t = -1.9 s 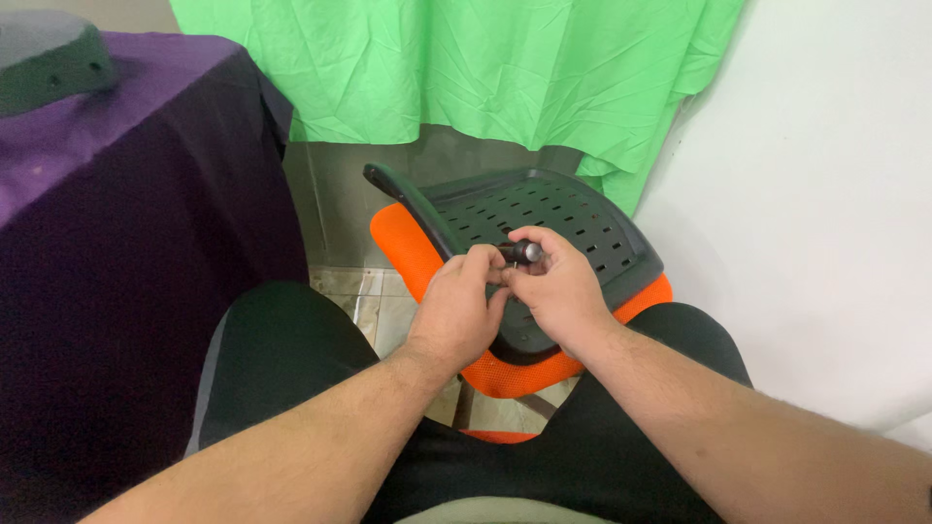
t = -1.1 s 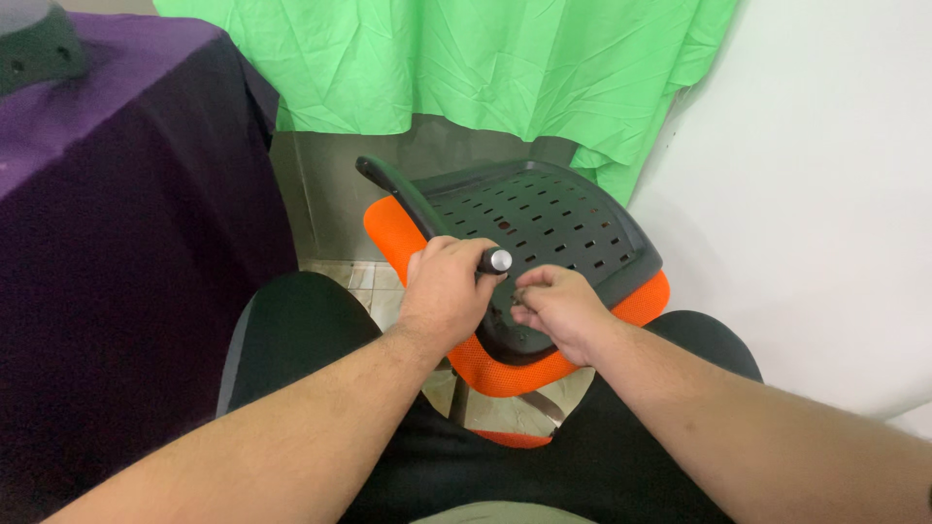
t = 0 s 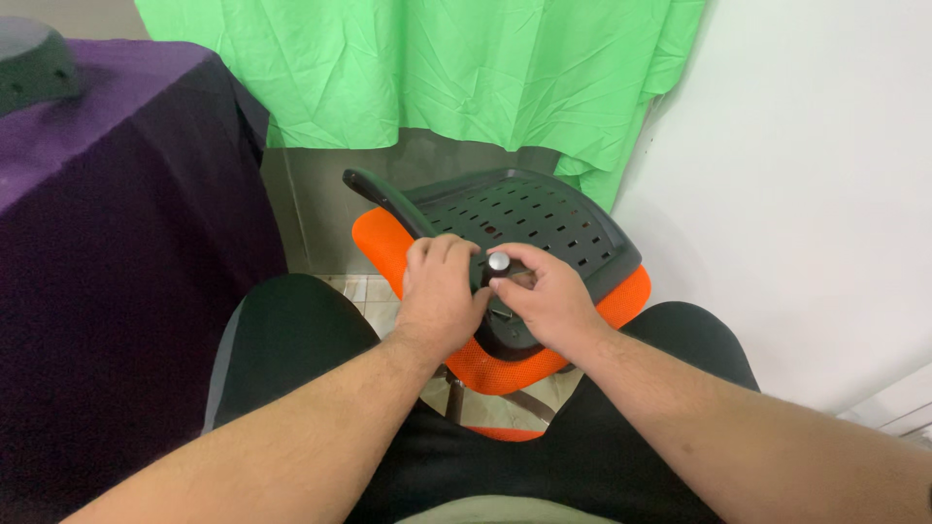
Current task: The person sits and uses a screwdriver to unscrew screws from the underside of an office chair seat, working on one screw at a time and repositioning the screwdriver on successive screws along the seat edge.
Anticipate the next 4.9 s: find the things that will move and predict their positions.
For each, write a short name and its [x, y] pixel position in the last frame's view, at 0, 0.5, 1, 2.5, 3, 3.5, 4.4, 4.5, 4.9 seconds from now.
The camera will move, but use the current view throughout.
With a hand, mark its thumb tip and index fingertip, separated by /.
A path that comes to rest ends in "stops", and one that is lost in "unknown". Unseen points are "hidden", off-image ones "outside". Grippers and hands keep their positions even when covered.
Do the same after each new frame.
screwdriver with dark red handle: [497, 274] [548, 269] [548, 269] [528, 274] stops
small metal screw: hidden [501, 331] [501, 331] [505, 337] [502, 347] stops
left hand: [482, 296]/[471, 251] [464, 285]/[437, 278] [462, 284]/[412, 261] [464, 275]/[423, 250] [519, 283]/[523, 246] [523, 290]/[520, 277] [520, 290]/[519, 277] [522, 295]/[512, 283] [524, 297]/[517, 279]
right hand: [495, 284]/[490, 258] [554, 247]/[567, 236] [557, 244]/[565, 235] [533, 239]/[522, 220] [548, 230]/[525, 212] [547, 233]/[532, 220] [549, 236]/[528, 219] [539, 236]/[525, 224] [547, 233]/[526, 217]

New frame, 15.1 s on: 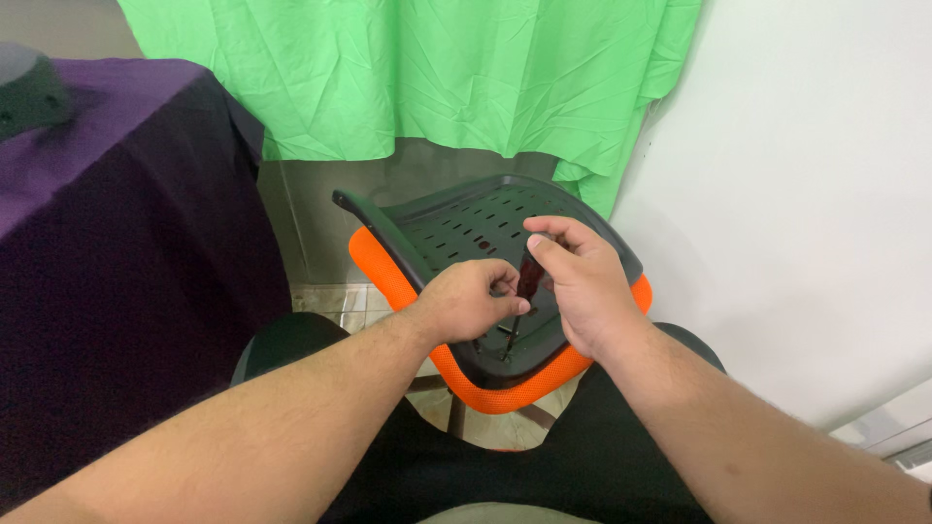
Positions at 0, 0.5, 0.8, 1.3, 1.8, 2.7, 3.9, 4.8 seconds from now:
right hand: [537, 235]/[525, 221] [550, 238]/[529, 226] [548, 233]/[525, 220] [540, 242]/[522, 222] [528, 238]/[514, 225] [511, 353]/[521, 348] [539, 264]/[523, 236] [521, 252]/[520, 242]

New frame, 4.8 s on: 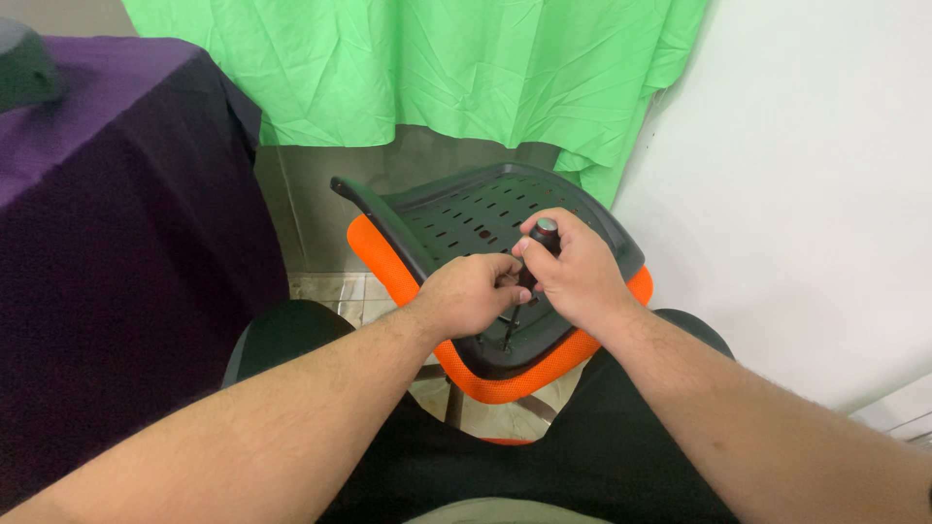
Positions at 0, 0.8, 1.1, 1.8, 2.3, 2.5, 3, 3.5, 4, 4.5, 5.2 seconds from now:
screwdriver with dark red handle: [527, 275] [526, 273] [519, 280] [521, 264] [499, 251] [498, 250] [491, 247] [495, 248] [487, 244] [476, 247] [479, 252]
small metal screw: [507, 320] [507, 320] [507, 320] [513, 327] [516, 331] [512, 330] [513, 324] [514, 325] [516, 330] [511, 340] [509, 338]
left hand: [526, 298]/[515, 290] [530, 302]/[505, 292] [526, 307]/[499, 294] [522, 292]/[506, 276] [512, 274]/[502, 265] [511, 275]/[506, 265] [508, 265]/[503, 257] [510, 269]/[505, 263] [503, 262]/[498, 256] [492, 266]/[485, 258] [495, 270]/[488, 261]
right hand: [527, 243]/[525, 233] [528, 249]/[522, 203] [527, 261]/[509, 225] [527, 343]/[517, 331] [532, 348]/[515, 333] [532, 350]/[512, 327] [534, 338]/[515, 297] [533, 344]/[514, 327] [527, 330]/[523, 323] [522, 341]/[517, 333] [512, 332]/[526, 342]

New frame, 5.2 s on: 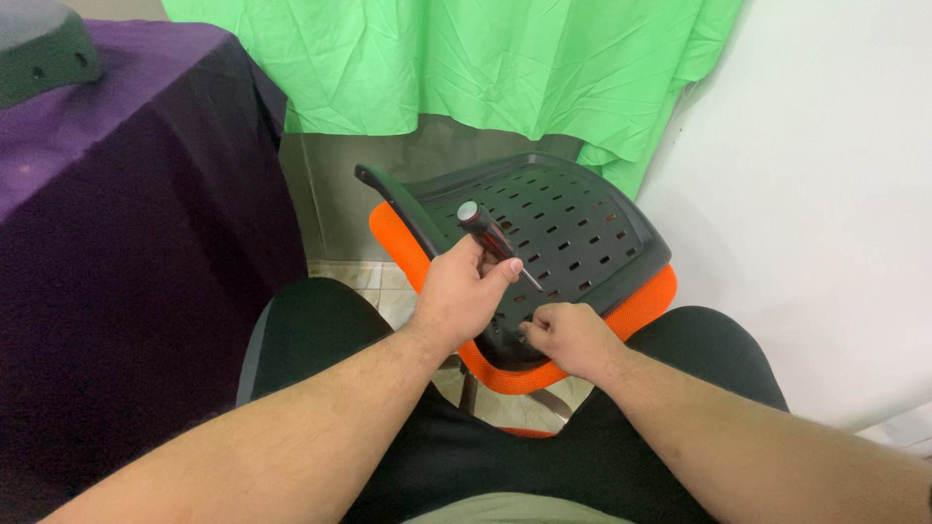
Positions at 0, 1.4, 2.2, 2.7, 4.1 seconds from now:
screwdriver with dark red handle: [498, 246] [560, 253] [577, 260] [566, 265] [568, 272]
left hand: [514, 266]/[507, 256] [539, 283]/[539, 267] [538, 298]/[549, 280] [550, 291]/[546, 266] [558, 300]/[549, 286]
right hand: [526, 328]/[540, 338] [546, 246]/[552, 233] [570, 242]/[585, 224] [572, 240]/[574, 235] [600, 218]/[574, 223]

